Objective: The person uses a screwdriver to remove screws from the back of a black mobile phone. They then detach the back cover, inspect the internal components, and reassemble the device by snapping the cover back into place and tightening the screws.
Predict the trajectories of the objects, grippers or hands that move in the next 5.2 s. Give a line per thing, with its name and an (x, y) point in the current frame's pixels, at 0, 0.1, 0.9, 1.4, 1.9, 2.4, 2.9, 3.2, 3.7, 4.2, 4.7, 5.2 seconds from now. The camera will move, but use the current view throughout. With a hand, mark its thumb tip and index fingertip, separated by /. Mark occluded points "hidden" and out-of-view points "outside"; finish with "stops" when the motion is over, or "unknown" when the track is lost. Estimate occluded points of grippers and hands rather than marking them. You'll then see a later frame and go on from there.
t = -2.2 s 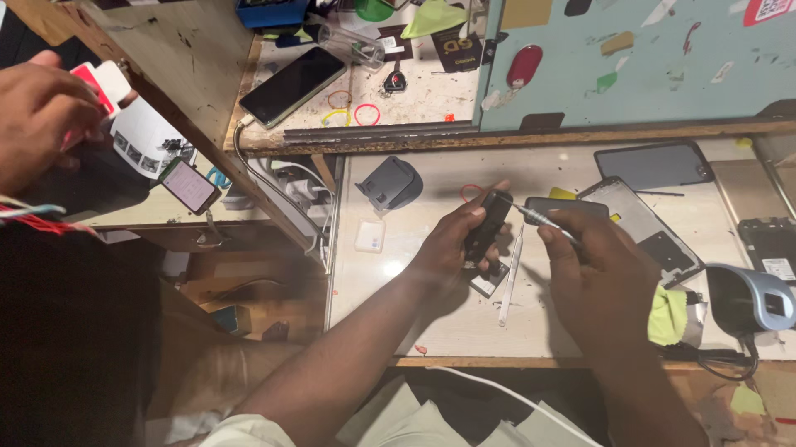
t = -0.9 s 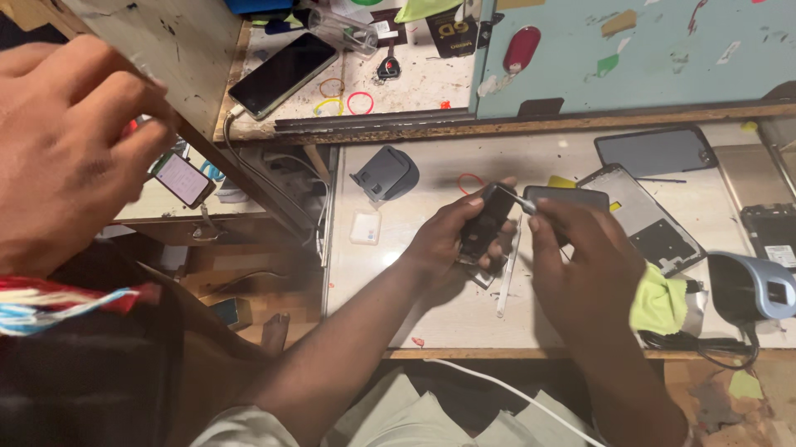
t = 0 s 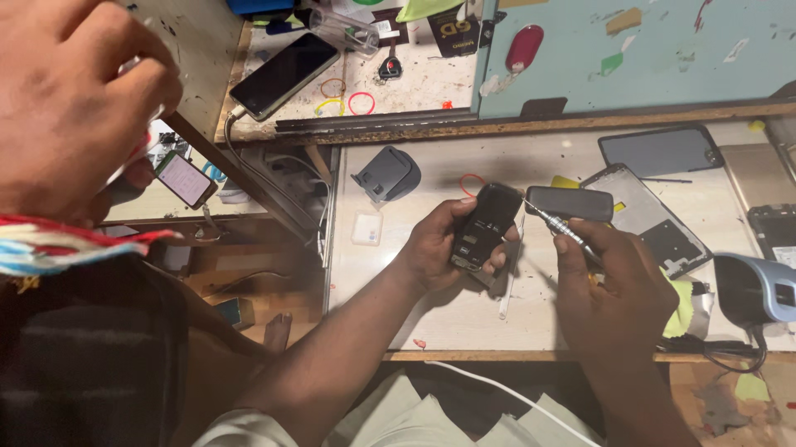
black keypad mobile phone: (485, 227) (487, 227) (467, 209) (465, 205) (493, 221) (494, 219) (490, 221) (506, 217) (533, 209) (541, 221) (542, 220) (509, 232)
silver precision screwdriver: (562, 230) (560, 230) (542, 260) (537, 258) hidden hidden hidden hidden hidden (526, 291) (523, 292) (439, 315)
left hand: (467, 200)/(507, 210) (472, 202)/(508, 216) (445, 181)/(484, 187) (440, 181)/(482, 187) (483, 199)/(475, 175) (490, 212)/(473, 199) (485, 203)/(475, 179) (495, 216)/(498, 177) (509, 262)/(520, 210) (511, 263)/(524, 218) (514, 262)/(529, 213) (501, 255)/(516, 183)
right hand: (561, 238)/(579, 223) (560, 237)/(571, 224) (561, 259)/(573, 248) (541, 274)/(549, 264) (506, 249)/(527, 241) (519, 240)/(544, 237) (502, 249)/(528, 249) (498, 259)/(515, 226) (525, 243)/(555, 202) (525, 245)/(558, 191) (526, 247)/(569, 189) (499, 277)/(529, 200)

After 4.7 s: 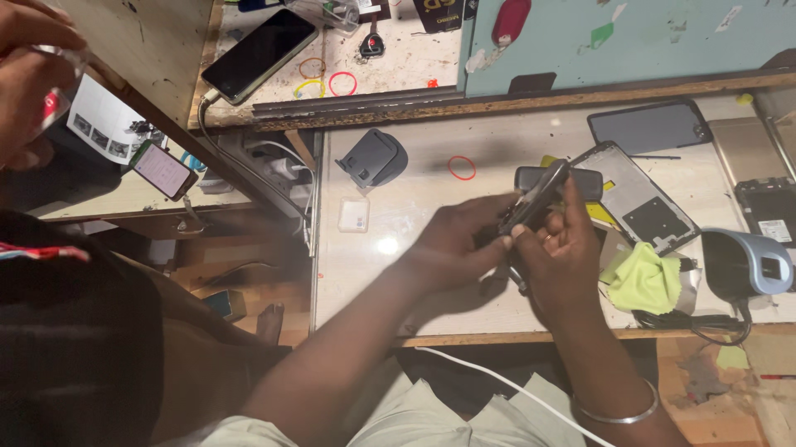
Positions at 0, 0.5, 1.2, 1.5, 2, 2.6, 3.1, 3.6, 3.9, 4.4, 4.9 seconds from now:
black keypad mobile phone: (534, 202) (501, 216) (499, 220) (500, 224) (498, 229) (491, 223) (493, 207) (493, 194) (492, 196) (483, 199) (481, 206)
silver precision screwdriver: (516, 276) (392, 259) stops
left hand: (506, 246)/(521, 195) (493, 239)/(507, 165) (492, 241)/(506, 172) (493, 239)/(506, 174) (490, 239)/(504, 175) (498, 221)/(496, 167) (485, 192)/(477, 194) (477, 208)/(501, 162) (481, 214)/(499, 164) (453, 189)/(496, 164) (452, 189)/(497, 176)
right hand: (519, 231)/(561, 170) (491, 262)/(521, 182) (496, 253)/(516, 183) (499, 253)/(510, 188) (507, 252)/(503, 191) (501, 243)/(501, 194) (523, 220)/(514, 205) (491, 250)/(510, 217) (485, 246)/(511, 223) (467, 264)/(490, 231) (462, 265)/(480, 236)

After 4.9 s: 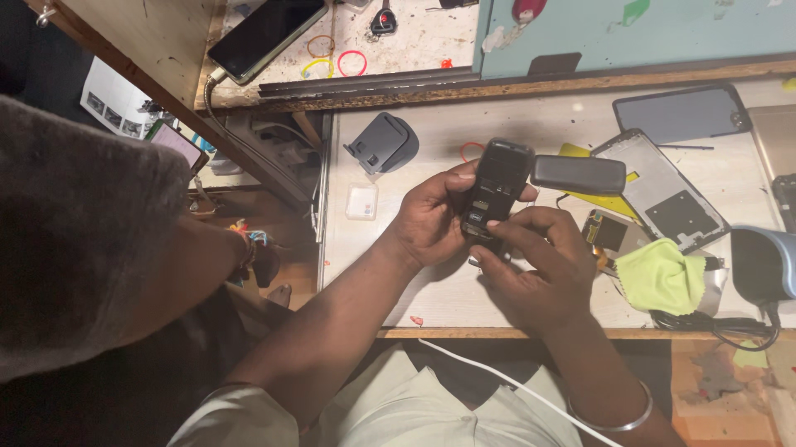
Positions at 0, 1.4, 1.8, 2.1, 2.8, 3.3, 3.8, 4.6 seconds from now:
black keypad mobile phone: (495, 192) (521, 206) (519, 203) (508, 188) (509, 183) (502, 190) (510, 177) (512, 178)
left hand: (465, 175)/(514, 161) (515, 218)/(511, 183) (510, 218)/(508, 180) (504, 207)/(493, 177) (507, 205)/(490, 141) (503, 203)/(492, 139) (491, 188)/(497, 163) (496, 191)/(504, 181)
right hand: (473, 253)/(493, 224) (519, 216)/(540, 227) (521, 221)/(534, 226) (512, 220)/(533, 207) (515, 224)/(514, 210) (509, 229)/(517, 206) (533, 212)/(517, 199) (523, 218)/(519, 196)

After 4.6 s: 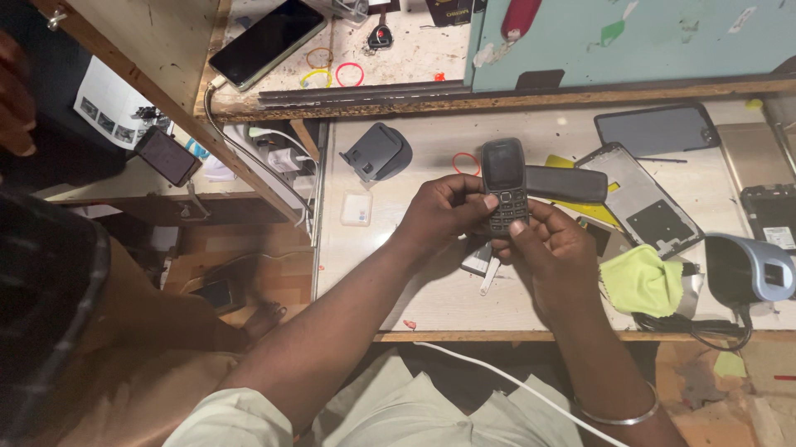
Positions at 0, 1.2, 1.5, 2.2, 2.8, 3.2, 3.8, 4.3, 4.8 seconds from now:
black keypad mobile phone: (505, 187) (502, 187) (512, 190) (516, 197) (513, 226) (463, 193) stops
left hand: (490, 199)/(497, 190) (491, 210)/(476, 140) (495, 207)/(501, 200) (496, 207)/(500, 210) (499, 208)/(506, 218) (421, 148)/(495, 175) (427, 148)/(489, 181) (425, 148)/(484, 182) (432, 148)/(485, 182)
right hand: (515, 225)/(511, 205) (530, 216)/(512, 207) (531, 216)/(518, 215) (540, 212)/(519, 220) (549, 213)/(522, 224) (528, 246)/(502, 229) (515, 240)/(501, 225) (507, 239)/(507, 210) (511, 237)/(512, 207)

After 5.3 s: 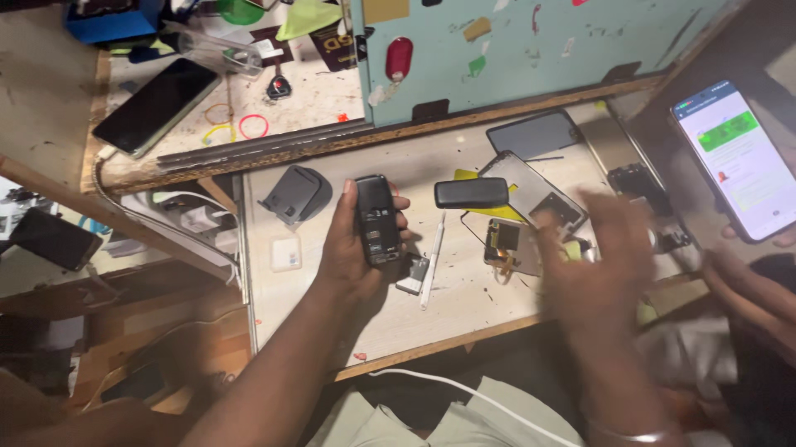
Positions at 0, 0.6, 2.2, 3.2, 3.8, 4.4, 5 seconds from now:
right hand: (540, 221)/(579, 197) (630, 232)/(718, 180) (717, 252)/(735, 228) (761, 256)/(730, 233) (769, 246)/(728, 240) (744, 235)/(741, 220) (731, 225)/(742, 200)

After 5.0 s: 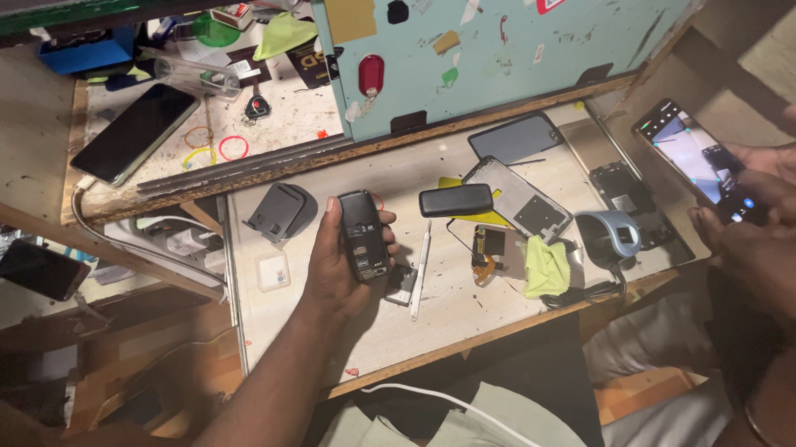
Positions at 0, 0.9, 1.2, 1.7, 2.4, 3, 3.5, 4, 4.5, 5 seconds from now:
right hand: (704, 217)/(713, 192) (704, 198)/(742, 149) (682, 216)/(725, 167) (686, 217)/(713, 170) (695, 231)/(695, 194) (704, 243)/(708, 215) (704, 249)/(709, 222) (692, 235)/(690, 200) (688, 237)/(671, 217) (696, 239)/(691, 235)

